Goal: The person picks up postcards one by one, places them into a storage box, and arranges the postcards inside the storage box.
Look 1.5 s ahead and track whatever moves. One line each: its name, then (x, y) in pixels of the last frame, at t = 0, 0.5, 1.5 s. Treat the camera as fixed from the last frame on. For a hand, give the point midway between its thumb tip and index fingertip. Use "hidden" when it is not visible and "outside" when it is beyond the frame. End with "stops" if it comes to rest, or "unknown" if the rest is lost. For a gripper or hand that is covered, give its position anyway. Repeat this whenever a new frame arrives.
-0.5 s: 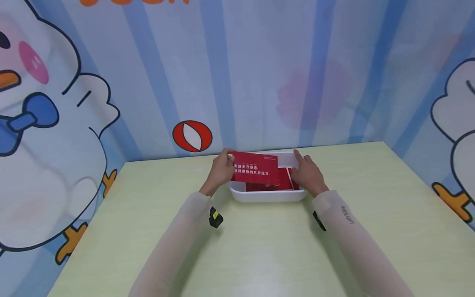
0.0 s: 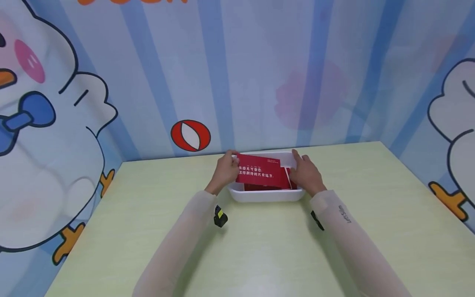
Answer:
left hand: (239, 156) (241, 158) (246, 165)

